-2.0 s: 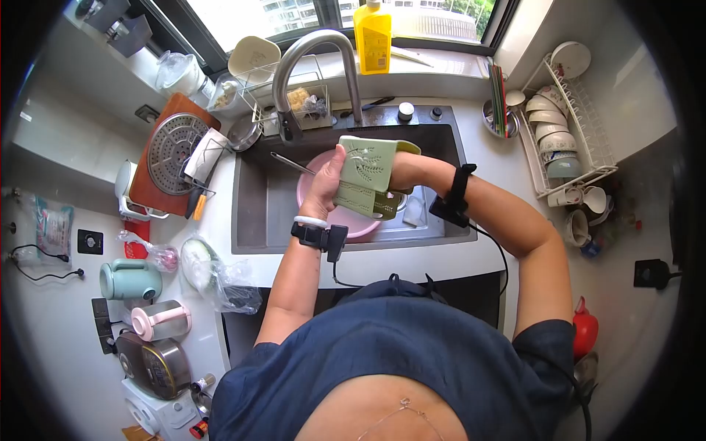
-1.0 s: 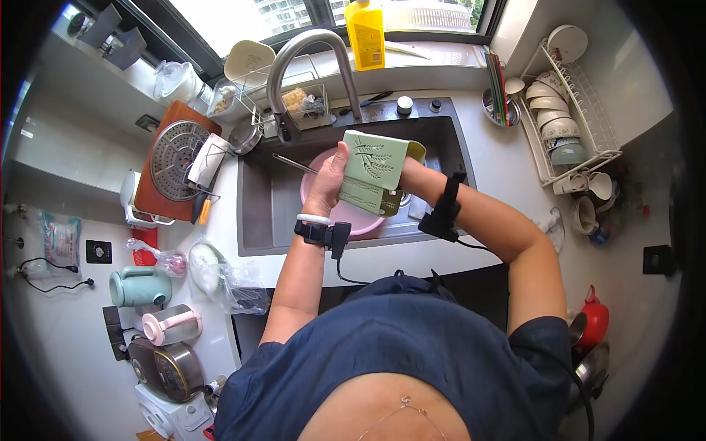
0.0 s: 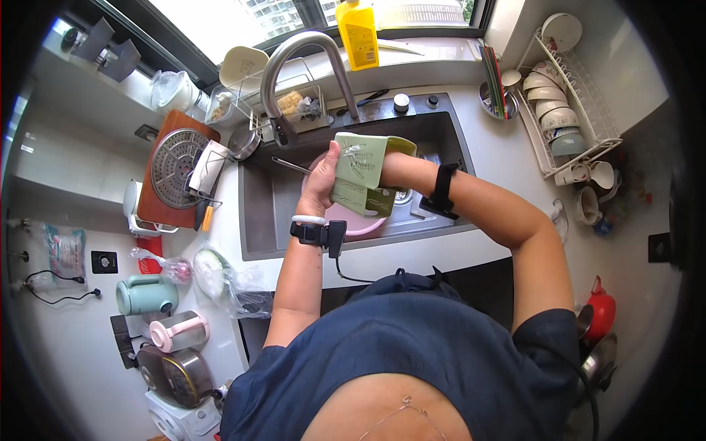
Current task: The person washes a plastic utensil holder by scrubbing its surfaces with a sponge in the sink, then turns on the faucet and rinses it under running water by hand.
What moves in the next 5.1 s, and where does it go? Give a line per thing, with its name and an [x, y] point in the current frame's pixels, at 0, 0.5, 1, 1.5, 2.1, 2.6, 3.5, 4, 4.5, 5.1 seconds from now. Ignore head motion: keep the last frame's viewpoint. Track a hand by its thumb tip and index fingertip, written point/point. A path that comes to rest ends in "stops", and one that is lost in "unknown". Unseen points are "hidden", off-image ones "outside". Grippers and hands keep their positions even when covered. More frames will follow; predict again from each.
light green plastic utensil holder: [365, 172] [365, 172] [369, 171] [373, 171] [367, 168] [365, 169] [376, 170] [372, 168] [381, 170] [375, 166]
left hand: [332, 142]/[357, 150] [333, 142]/[357, 151] [342, 145]/[358, 149] [346, 144]/[362, 147] [340, 142]/[360, 148] [337, 140]/[358, 148] [350, 143]/[369, 152] [347, 140]/[367, 149] [352, 143]/[371, 150] [344, 142]/[364, 147]
right hand: [349, 169]/[342, 168] [370, 176]/[354, 167] [366, 176]/[354, 169] [362, 173]/[348, 167] [368, 178]/[358, 169] [359, 171]/[350, 166] [386, 176]/[375, 169] [376, 172]/[362, 164] [372, 173]/[359, 171] [380, 139]/[367, 143]

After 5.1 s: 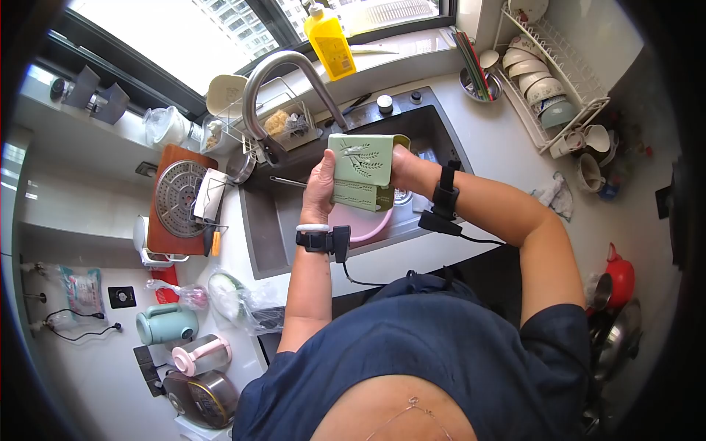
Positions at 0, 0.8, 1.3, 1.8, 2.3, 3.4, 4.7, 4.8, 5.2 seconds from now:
light green plastic utensil holder: [363, 170] [355, 178] [352, 174] [359, 177] [363, 174] [312, 181] [316, 181] [317, 180] [330, 178]
dark green scouring sponge: hidden hidden hidden hidden hidden [373, 149] [332, 171] [334, 174] [354, 180]
left hand: [328, 151]/[350, 153] [324, 157]/[346, 159] [321, 157]/[342, 159] [331, 156]/[350, 158] [332, 152]/[353, 155] [286, 185]/[311, 173] [286, 187]/[307, 176] [289, 185]/[309, 175] [302, 180]/[320, 176]
right hand: [362, 143]/[351, 149] [364, 177]/[352, 175] [379, 175]/[374, 173] [356, 184]/[344, 178] [379, 177]/[372, 173] [389, 158]/[373, 147] [349, 175]/[338, 167] [354, 178]/[337, 170] [368, 183]/[350, 182]

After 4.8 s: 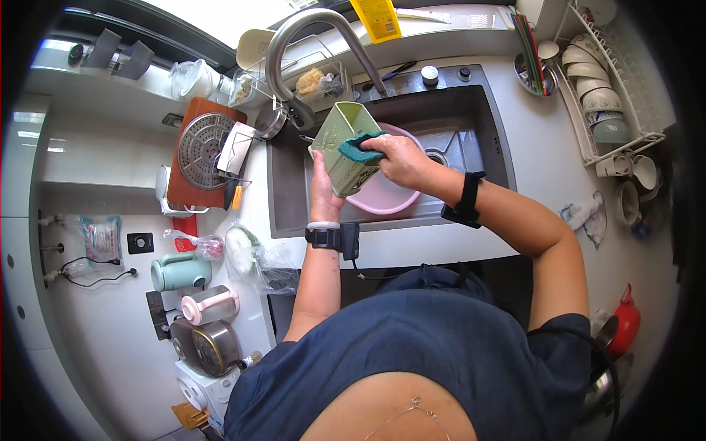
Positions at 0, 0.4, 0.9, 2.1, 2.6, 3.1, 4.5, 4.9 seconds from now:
light green plastic utensil holder: [344, 149] [358, 149] [366, 150] [385, 135] [395, 147] [394, 142] [391, 141] [382, 137]
dark green scouring sponge: [361, 148] [383, 156] [383, 165] hidden hidden hidden hidden [402, 157]
left hand: [312, 151]/[337, 142] [326, 148]/[348, 145] [336, 145]/[356, 146] [351, 126]/[371, 127] [363, 126]/[383, 131] [362, 127]/[381, 131] [359, 129]/[378, 133] [347, 129]/[366, 130]
right hand: [382, 156]/[365, 144] [397, 162]/[379, 158] [389, 175]/[374, 174] [403, 173]/[386, 172] [403, 182]/[381, 176] [402, 182]/[380, 178] [400, 177]/[383, 171] [407, 163]/[390, 156]

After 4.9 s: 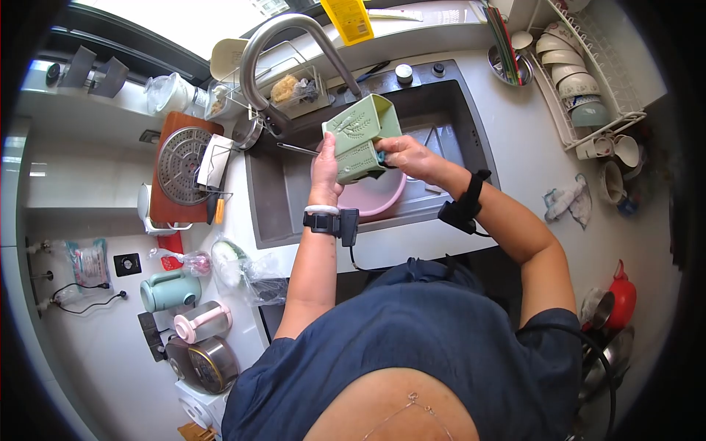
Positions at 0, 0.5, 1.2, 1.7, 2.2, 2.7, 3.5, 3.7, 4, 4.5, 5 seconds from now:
light green plastic utensil holder: [360, 139] [356, 148] [348, 165] [351, 174] [358, 174] [358, 175] [342, 171] [340, 170] [332, 166] stops
dark green scouring sponge: [382, 158] [381, 141] [403, 114] [354, 140] [373, 161] [369, 155] [382, 121] [383, 128] [375, 156] [364, 160] [366, 184]
left hand: [325, 133]/[344, 133] [326, 143]/[344, 142] [322, 170]/[344, 168] [326, 169]/[352, 170] [329, 168]/[350, 165] [331, 171]/[351, 171] [318, 174]/[344, 174] [315, 174]/[340, 173] [303, 171]/[324, 165] [298, 172]/[319, 165] [305, 169]/[327, 162]
right hand: [386, 163]/[369, 157] [392, 143]/[380, 139] [422, 122]/[408, 110] [374, 149]/[361, 147] [371, 174]/[366, 152] [366, 167]/[364, 156] [381, 103]/[377, 113] [382, 111]/[377, 120] [379, 128]/[368, 141] [362, 151]/[353, 157] [358, 156]/[357, 157]

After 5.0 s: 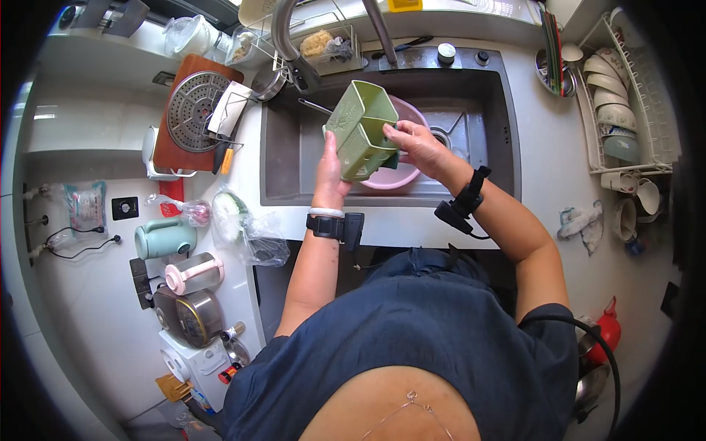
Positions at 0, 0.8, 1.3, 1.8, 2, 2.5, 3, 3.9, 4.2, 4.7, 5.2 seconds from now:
light green plastic utensil holder: [361, 130] [386, 122] [386, 122] [396, 129] [399, 125] [407, 133] [413, 132] [377, 123] [364, 132] [358, 154] [336, 153]
dark green scouring sponge: [390, 159] [419, 114] [419, 133] hidden hidden hidden [441, 166] [439, 135] [440, 139] [425, 147] [406, 156]
left hand: [327, 131]/[351, 127] [356, 116]/[380, 113] [354, 110]/[373, 109] [365, 113]/[386, 115] [366, 111]/[386, 113] [379, 113]/[396, 116] [386, 114]/[403, 118] [345, 120]/[359, 114] [332, 132]/[356, 127] [327, 146]/[350, 142] [323, 153]/[357, 148]
right hand: [388, 128]/[385, 129] [432, 136]/[428, 123] [433, 148]/[422, 137] [435, 162]/[419, 151] [442, 153]/[428, 141] [443, 172]/[433, 169] [454, 170]/[438, 164] [460, 147]/[425, 126] [464, 150]/[430, 128] [447, 155]/[417, 138] [427, 163]/[398, 147]

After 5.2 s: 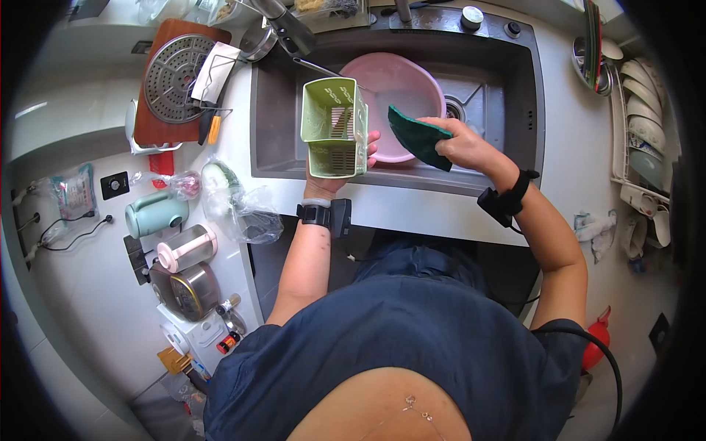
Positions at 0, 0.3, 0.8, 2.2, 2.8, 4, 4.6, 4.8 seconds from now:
light green plastic utensil holder: [334, 127] [328, 127] [331, 123] [395, 89] [414, 78] [468, 80] [466, 57] [481, 67]
dark green scouring sponge: [419, 138] [416, 136] [415, 136] [435, 117] [467, 122] [490, 131] [512, 126] [507, 131]
left hand: [319, 128]/[360, 121] [314, 130]/[354, 120] [323, 131]/[354, 127] [353, 88]/[376, 85] [369, 72]/[386, 66] [421, 54]/[443, 54] [412, 34]/[441, 34] [430, 38]/[456, 38]
right hand: [443, 149]/[409, 126] [440, 149]/[409, 127] [439, 149]/[413, 126] [454, 138]/[426, 115] [450, 111]/[450, 108] [460, 163]/[453, 124] [493, 161]/[479, 130] [481, 165]/[472, 123]

